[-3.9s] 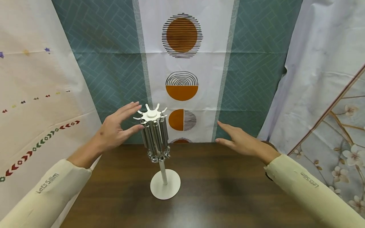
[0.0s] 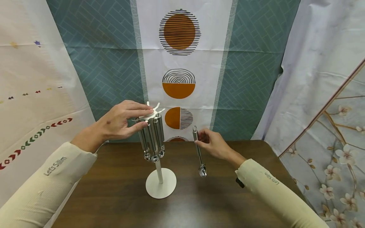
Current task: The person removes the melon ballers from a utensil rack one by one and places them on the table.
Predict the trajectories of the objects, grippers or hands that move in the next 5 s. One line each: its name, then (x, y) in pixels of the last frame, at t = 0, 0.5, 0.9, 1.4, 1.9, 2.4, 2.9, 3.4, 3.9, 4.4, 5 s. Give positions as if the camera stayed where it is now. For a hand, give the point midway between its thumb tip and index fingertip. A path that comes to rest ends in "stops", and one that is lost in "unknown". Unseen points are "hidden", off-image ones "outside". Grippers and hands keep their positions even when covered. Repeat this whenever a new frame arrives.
large steel scoop: (200, 152) (200, 160) (198, 162) (192, 166) (188, 171) (188, 172) (187, 176) (187, 180) stops
right hand: (195, 140) (196, 147) (195, 148) (190, 152) (186, 156) (185, 157) (185, 161) (185, 166) (184, 169) (185, 168) (183, 153)

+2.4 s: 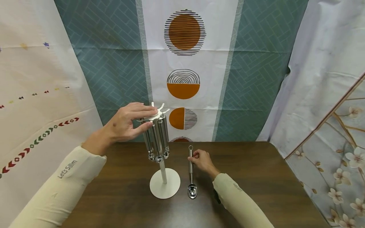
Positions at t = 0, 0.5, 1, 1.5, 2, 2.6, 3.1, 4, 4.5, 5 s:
large steel scoop: (192, 172) (191, 176) (191, 181) stops
right hand: (189, 158) (189, 162) (189, 167) (188, 169) (189, 169) (187, 154) (181, 144) (168, 134) (163, 135) (163, 135)

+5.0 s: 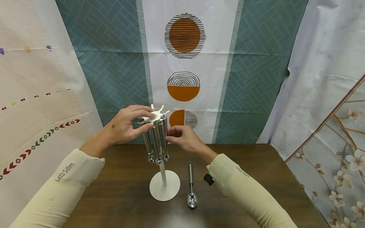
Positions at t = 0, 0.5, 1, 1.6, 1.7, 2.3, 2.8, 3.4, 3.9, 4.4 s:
round steel melon baller: (167, 134) (170, 131) (179, 134) (191, 138) (193, 139) (200, 143) (202, 148) (203, 155) (204, 160) (204, 163)
right hand: (163, 137) (168, 134) (178, 137) (189, 140) (191, 140) (198, 145) (200, 150) (201, 156) (202, 160) (203, 162)

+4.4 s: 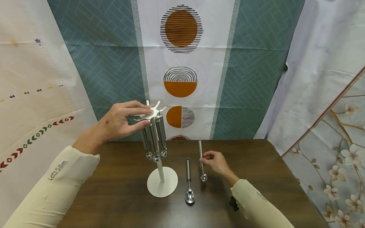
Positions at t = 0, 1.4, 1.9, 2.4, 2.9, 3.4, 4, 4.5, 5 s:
round steel melon baller: (202, 160) (201, 173) (201, 174) (200, 176) stops
right hand: (200, 159) (199, 171) (199, 173) (198, 175) (198, 175) (203, 169) (193, 157) (188, 146) (180, 138)

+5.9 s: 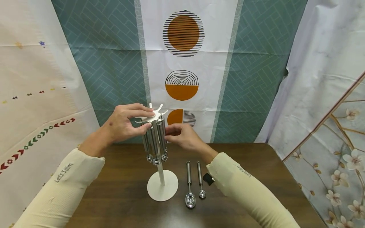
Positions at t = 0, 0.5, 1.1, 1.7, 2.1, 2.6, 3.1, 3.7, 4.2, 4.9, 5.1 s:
small oval steel melon baller: (164, 134) (169, 131) (183, 135) (194, 141) (198, 146) (204, 153) (208, 157) (210, 164) (213, 168) (211, 175) (211, 176)
right hand: (161, 135) (168, 134) (181, 137) (192, 142) (196, 147) (202, 152) (206, 156) (209, 163) (211, 167) (209, 173) (209, 174)

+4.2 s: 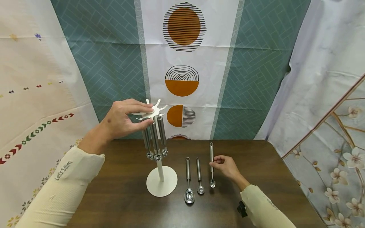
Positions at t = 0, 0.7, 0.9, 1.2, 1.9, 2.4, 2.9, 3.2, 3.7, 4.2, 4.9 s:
small oval steel melon baller: (212, 165) (210, 171) (210, 173) (209, 175) stops
right hand: (210, 163) (209, 169) (209, 171) (208, 173) (208, 174) (208, 174) (209, 173) (211, 165) (202, 149) (192, 139) (180, 131)

